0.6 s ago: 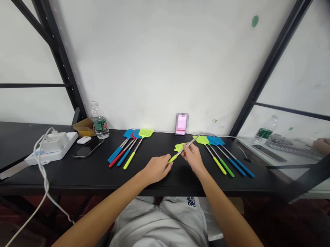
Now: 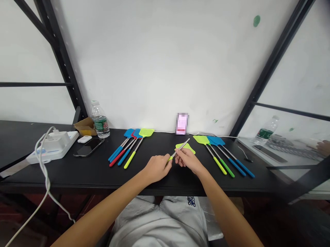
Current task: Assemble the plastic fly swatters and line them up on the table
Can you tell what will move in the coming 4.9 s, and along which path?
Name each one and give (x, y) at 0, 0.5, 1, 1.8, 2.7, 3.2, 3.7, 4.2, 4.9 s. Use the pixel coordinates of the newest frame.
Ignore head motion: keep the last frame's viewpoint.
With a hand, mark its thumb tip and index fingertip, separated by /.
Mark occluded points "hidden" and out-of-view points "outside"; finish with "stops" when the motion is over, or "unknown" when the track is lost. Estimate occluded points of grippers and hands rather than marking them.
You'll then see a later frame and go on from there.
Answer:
lime green swatter head: (186, 148) (182, 147) (182, 150) (201, 146) (199, 147) (197, 148) (195, 148) stops
telescopic metal rod: (181, 147) (175, 144) (174, 143) (177, 151) (176, 152) stops
lime green handle grip: (170, 158) (166, 156) (166, 155) (164, 157) stops
left hand: (171, 160)/(168, 164) (167, 157)/(164, 160) (167, 157)/(164, 160) (164, 158)/(163, 161) (162, 157)/(161, 159) (162, 157)/(162, 160) (164, 158)/(163, 161) stops
right hand: (177, 148)/(176, 156) (180, 147)/(190, 147) (180, 151)/(190, 148) (208, 140)/(208, 150) (204, 141)/(205, 151) (201, 141)/(206, 151) (196, 142)/(204, 151) (197, 142)/(205, 151) (196, 143)/(201, 151)

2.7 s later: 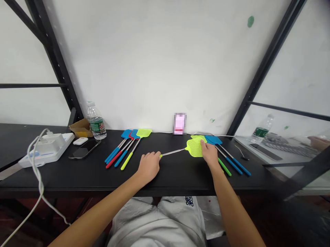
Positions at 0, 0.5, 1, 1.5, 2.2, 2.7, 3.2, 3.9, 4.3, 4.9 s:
lime green swatter head: (195, 147) (194, 148) (192, 148) (192, 149) (191, 148) (193, 135) (206, 140) (186, 131) (184, 132) (182, 133)
lime green handle grip: (160, 156) (160, 157) (162, 158) (162, 159) (161, 158) (162, 155) (166, 160) (167, 159) (168, 172) (163, 172)
left hand: (159, 157)/(159, 160) (160, 158)/(159, 161) (162, 159)/(160, 162) (163, 160)/(162, 163) (161, 160)/(162, 164) (164, 157)/(165, 159) (167, 161)/(166, 164) (169, 161)/(167, 168) (170, 162)/(168, 168) (172, 164)/(167, 170)
right hand: (201, 141)/(202, 151) (198, 141)/(203, 151) (194, 142)/(201, 150) (194, 142)/(202, 151) (193, 143)/(198, 151) (188, 145)/(185, 152) (184, 144)/(190, 155) (170, 152)/(171, 160) stops

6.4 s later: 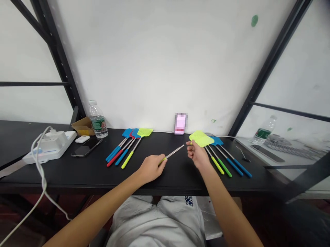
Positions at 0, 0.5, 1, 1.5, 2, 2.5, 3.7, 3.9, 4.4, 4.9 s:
lime green swatter head: (202, 139) (194, 141) (195, 139) (193, 139) (193, 139) (195, 139) (208, 136) (209, 136) (208, 137) (200, 145)
lime green handle grip: (162, 161) (163, 161) (163, 160) (163, 160) (163, 160) (162, 162) (163, 162) (164, 161) (162, 160) (150, 156)
left hand: (165, 160)/(161, 166) (165, 161)/(162, 166) (165, 161)/(162, 165) (165, 161)/(162, 166) (165, 160)/(163, 166) (167, 161)/(163, 167) (167, 162)/(163, 168) (166, 162)/(163, 167) (164, 161)/(161, 165) (151, 156)/(151, 159)
right hand: (192, 139)/(189, 144) (186, 141)/(181, 144) (186, 141)/(180, 144) (183, 142)/(178, 146) (179, 144)/(177, 148) (181, 143)/(180, 148) (193, 139)/(194, 144) (196, 138)/(195, 143) (200, 137)/(197, 141) (206, 141)/(207, 142)

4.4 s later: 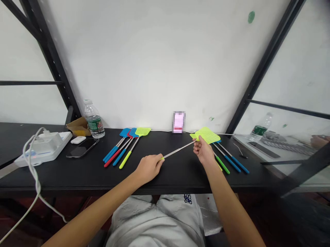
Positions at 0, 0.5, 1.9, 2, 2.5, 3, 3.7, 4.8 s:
lime green swatter head: (207, 135) (198, 143) (186, 147) (186, 147) (184, 129) (194, 135) (191, 132) (205, 130)
telescopic metal rod: (179, 149) (169, 150) (164, 153) (163, 152) (160, 143) (168, 149) (168, 149) (207, 143)
lime green handle grip: (161, 159) (149, 155) (150, 156) (150, 156) (148, 151) (155, 158) hidden (210, 159)
left hand: (163, 160)/(160, 164) (150, 156)/(150, 158) (150, 157)/(150, 161) (150, 157)/(151, 161) (150, 153)/(151, 157) (157, 159)/(156, 166) (157, 159)/(156, 168) (159, 161)/(158, 164)
right hand: (198, 136)/(195, 140) (205, 139)/(205, 140) (189, 140)/(194, 148) (189, 140)/(194, 148) (196, 137)/(193, 142) (164, 152)/(162, 154) (158, 156)/(157, 156) (205, 145)/(210, 152)

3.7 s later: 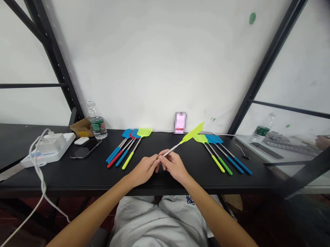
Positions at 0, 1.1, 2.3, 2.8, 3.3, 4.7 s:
lime green swatter head: (193, 132) (207, 131) (197, 138) stops
telescopic metal rod: (172, 150) (210, 144) (203, 147) (204, 148) stops
lime green swatter head: (145, 132) (145, 132) (145, 132) (145, 132) (149, 128) (194, 142)
telescopic metal rod: (137, 145) (137, 145) (137, 145) (137, 145) (142, 141) (167, 154)
lime green handle grip: (128, 161) (128, 161) (128, 161) (132, 155) (137, 150) hidden
left hand: (160, 160)/(159, 168) (162, 162)/(161, 165) (156, 157)/(155, 160) (137, 154)/(132, 154) (136, 152)/(133, 153) (154, 162)/(151, 165)
right hand: (161, 157)/(160, 156) (207, 146)/(212, 153) (205, 152)/(209, 153) (202, 146)/(206, 150) (183, 152)/(187, 157) (178, 145)/(179, 150)

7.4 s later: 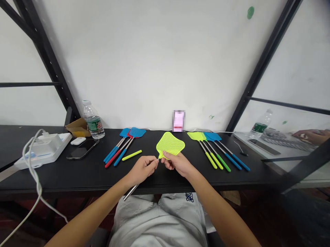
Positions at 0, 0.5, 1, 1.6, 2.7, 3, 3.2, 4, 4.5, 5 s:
lime green swatter head: (170, 144) (181, 144) (175, 148) (171, 150) stops
telescopic metal rod: (135, 187) (140, 181) (140, 181) (142, 180) (143, 181) (154, 173) (154, 166) (187, 149) stops
lime green handle grip: (132, 155) (132, 155) (132, 155) (132, 155) (132, 155) (132, 155) (132, 155) (137, 152) (141, 154) (142, 156)
left hand: (159, 161)/(154, 169) (158, 160)/(155, 168) (158, 160)/(155, 169) (159, 161)/(156, 170) (157, 159)/(156, 167) (152, 152)/(152, 160) (148, 149)/(150, 155) (137, 155)/(136, 154) (139, 156)/(139, 157) (143, 157)/(140, 158)
right hand: (165, 151)/(164, 160) (174, 151)/(176, 158) (174, 151)/(176, 158) (177, 151)/(181, 153) (176, 150)/(180, 152) (155, 166)/(159, 172) (155, 169)/(159, 173) (188, 152)/(190, 154) (186, 151)/(189, 153) (184, 151)/(189, 154)

